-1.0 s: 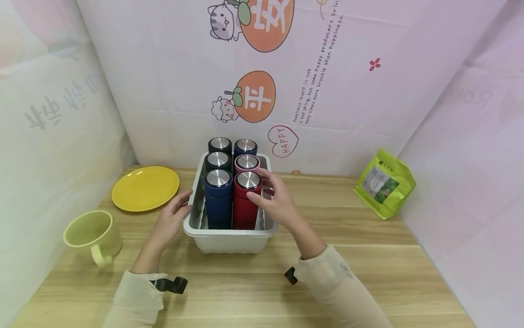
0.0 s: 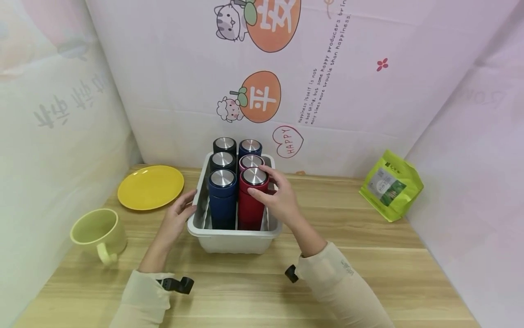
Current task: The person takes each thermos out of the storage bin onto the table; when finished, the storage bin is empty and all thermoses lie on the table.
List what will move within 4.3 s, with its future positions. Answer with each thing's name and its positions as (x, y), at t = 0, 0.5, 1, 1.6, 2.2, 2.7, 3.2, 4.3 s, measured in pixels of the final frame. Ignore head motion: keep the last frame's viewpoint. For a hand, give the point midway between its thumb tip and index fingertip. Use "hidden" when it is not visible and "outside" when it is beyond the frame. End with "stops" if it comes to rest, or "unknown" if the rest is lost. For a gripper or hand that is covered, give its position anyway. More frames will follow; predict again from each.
red thermos: (252, 200) (258, 187) (283, 156) (328, 149) (343, 160) (348, 167) (348, 172) (352, 173)
right hand: (259, 178) (270, 154) (302, 111) (349, 108) (365, 127) (369, 138) (368, 145) (367, 128)

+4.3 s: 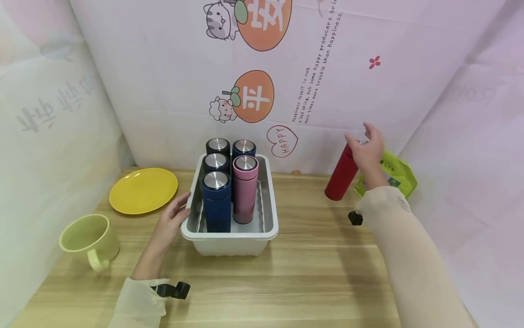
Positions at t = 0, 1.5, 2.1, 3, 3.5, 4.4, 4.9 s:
blue thermos: (217, 202) (217, 202) (217, 203) (223, 194) (242, 172) (313, 155) (321, 162)
right hand: (361, 127) (231, 167) (220, 182) (229, 165) (252, 130) (331, 113) (339, 129)

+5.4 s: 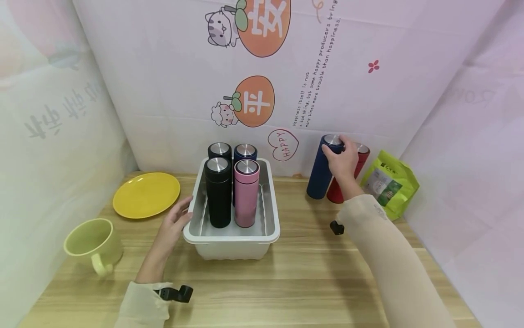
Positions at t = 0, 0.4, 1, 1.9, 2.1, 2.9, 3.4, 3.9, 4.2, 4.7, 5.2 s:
pink thermos: (246, 193) (246, 193) (246, 193) (246, 193) (246, 193) (246, 193) (247, 194) (248, 194) (249, 192) (252, 178) (272, 151)
right hand: (338, 140) (338, 145) (338, 145) (325, 132) (306, 134) (259, 157) (252, 169) (251, 170) (252, 167) (259, 146) (287, 113)

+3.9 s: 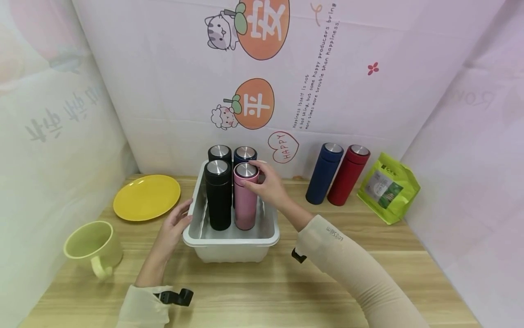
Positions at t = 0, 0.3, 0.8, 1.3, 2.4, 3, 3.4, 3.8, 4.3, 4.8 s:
pink thermos: (246, 197) (246, 195) (249, 181) (269, 154) (297, 166) (298, 172) stops
right hand: (251, 172) (252, 169) (258, 148) (285, 115) (311, 135) (310, 146) (308, 148) (308, 148) (307, 138) (285, 127)

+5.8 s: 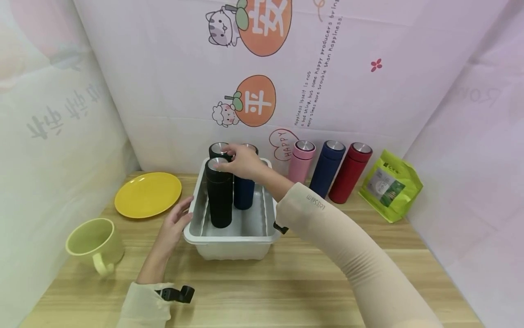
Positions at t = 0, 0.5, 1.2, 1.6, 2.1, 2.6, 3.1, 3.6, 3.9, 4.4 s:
black thermos: (220, 193) (220, 194) (221, 194) (224, 182) (247, 163) (283, 158) (322, 171) (351, 186) (357, 191) (359, 194)
right hand: (222, 158) (219, 165) (220, 166) (227, 149) (252, 124) (295, 117) (339, 134) (369, 154) (376, 161) (377, 165)

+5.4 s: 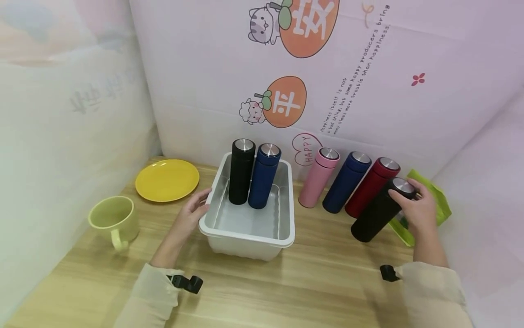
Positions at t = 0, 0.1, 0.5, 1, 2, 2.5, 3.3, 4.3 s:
blue thermos: (264, 176) (264, 176) (264, 176) (264, 176) (264, 176) (266, 177) (271, 170) (331, 153)
right hand: (403, 183) (404, 181) (402, 166) (358, 149) (283, 143) (273, 150) (280, 140) (352, 112)

